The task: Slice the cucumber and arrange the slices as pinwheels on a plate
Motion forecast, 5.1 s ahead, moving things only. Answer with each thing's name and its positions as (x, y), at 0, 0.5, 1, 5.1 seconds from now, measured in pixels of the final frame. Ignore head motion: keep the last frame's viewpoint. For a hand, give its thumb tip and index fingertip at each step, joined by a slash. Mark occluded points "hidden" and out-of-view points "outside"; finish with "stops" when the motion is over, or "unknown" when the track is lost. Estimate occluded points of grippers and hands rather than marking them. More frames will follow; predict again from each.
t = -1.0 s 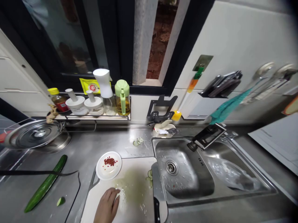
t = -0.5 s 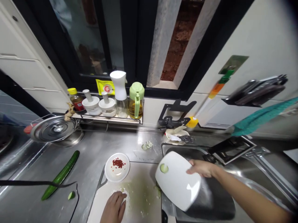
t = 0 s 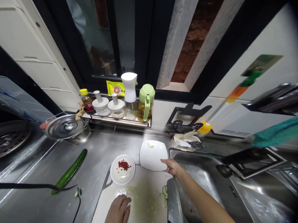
long green cucumber: (71, 172) (71, 172) (71, 172) (136, 214)
left hand: (129, 206)/(131, 200) (129, 206)/(131, 200) (128, 204)/(131, 200) (141, 209)/(146, 199)
right hand: (159, 157)/(158, 157) (159, 158)/(159, 160) (160, 155)/(164, 150) outside/(168, 218)

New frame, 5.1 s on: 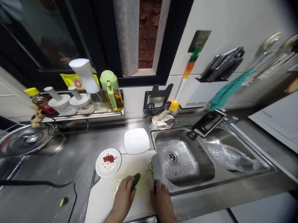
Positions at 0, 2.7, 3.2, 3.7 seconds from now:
long green cucumber: (127, 193) (120, 195) stops
kitchen knife with black handle: (157, 172) (145, 188) (146, 187) (147, 185)
right hand: (156, 190)/(156, 185) (154, 205)/(149, 200) unknown

